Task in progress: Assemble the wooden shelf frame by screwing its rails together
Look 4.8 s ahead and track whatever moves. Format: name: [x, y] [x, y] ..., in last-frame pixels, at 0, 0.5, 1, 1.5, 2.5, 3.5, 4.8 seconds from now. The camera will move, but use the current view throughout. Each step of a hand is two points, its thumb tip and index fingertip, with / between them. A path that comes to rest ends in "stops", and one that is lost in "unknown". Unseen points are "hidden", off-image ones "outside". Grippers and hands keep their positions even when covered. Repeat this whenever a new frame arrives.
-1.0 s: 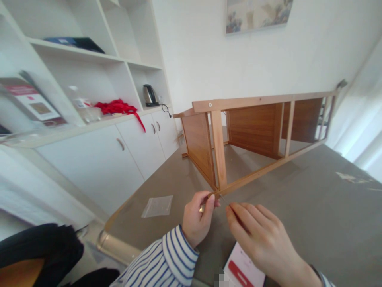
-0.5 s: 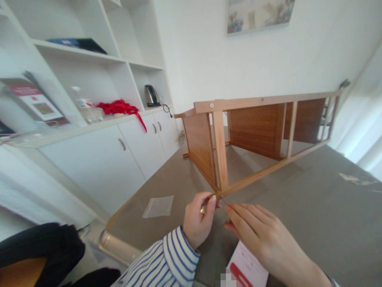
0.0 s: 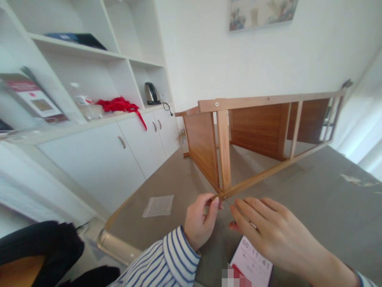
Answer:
metal hex key: [227, 203] [228, 204] [227, 205] [228, 206] [227, 207] [228, 208] [258, 202]
left hand: [215, 203]/[217, 201] [216, 203]/[218, 202] [214, 202]/[216, 202] [215, 202]/[217, 202] [215, 202]/[216, 202] [214, 203]/[216, 202] [207, 198]/[209, 196]
right hand: [237, 227]/[233, 212] [235, 228]/[235, 220] [233, 227]/[232, 216] [235, 227]/[235, 219] [234, 230]/[232, 221] [230, 232]/[238, 231] [262, 224]/[263, 225]

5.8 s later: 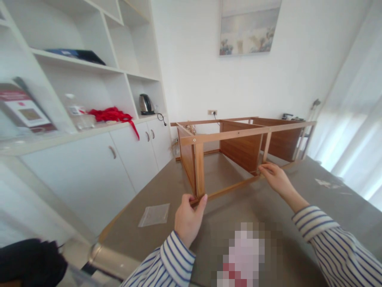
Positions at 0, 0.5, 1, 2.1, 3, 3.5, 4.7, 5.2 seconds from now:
wooden three-tier shelf: [242, 147] [244, 149] [254, 153] [262, 158] [268, 158] [266, 157] [261, 142] [272, 134]
metal hex key: [256, 170] [257, 167] [264, 177] [282, 195] [290, 221] stops
left hand: [204, 197]/[195, 201] [200, 197]/[195, 201] [199, 196]/[193, 203] [203, 197]/[194, 194] [224, 156]/[206, 155] [220, 156]/[203, 153] [214, 151]/[197, 153] [214, 145]/[196, 146]
right hand: [260, 168]/[258, 169] [261, 164]/[259, 166] [268, 174]/[266, 174] [281, 192]/[276, 193] [291, 214]/[287, 214] [290, 210]/[287, 204] [291, 166]/[288, 168] unknown

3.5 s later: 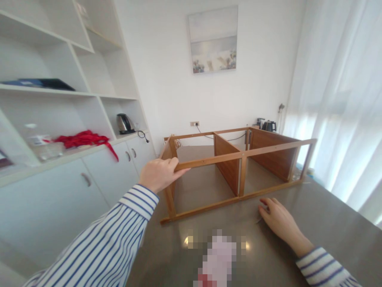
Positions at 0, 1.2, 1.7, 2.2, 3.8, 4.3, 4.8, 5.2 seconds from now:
wooden three-tier shelf: [229, 164] [225, 151] [229, 144] [236, 124] [223, 119] [217, 122] [215, 126] [219, 123]
left hand: [187, 170]/[173, 169] [180, 166]/[166, 170] [180, 160]/[164, 164] [182, 159]/[171, 165] [192, 175]/[192, 186] [196, 184]/[197, 194] [198, 187]/[200, 196] [213, 193]/[216, 201]
right hand: [261, 208]/[260, 203] [255, 168]/[255, 169] unknown

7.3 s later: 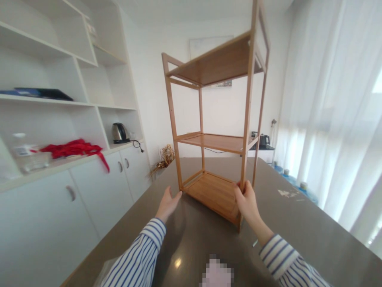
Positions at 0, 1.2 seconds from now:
left hand: [180, 191]/[170, 187] [180, 173]/[178, 182]
right hand: [235, 186]/[238, 190] [255, 192]/[253, 190]

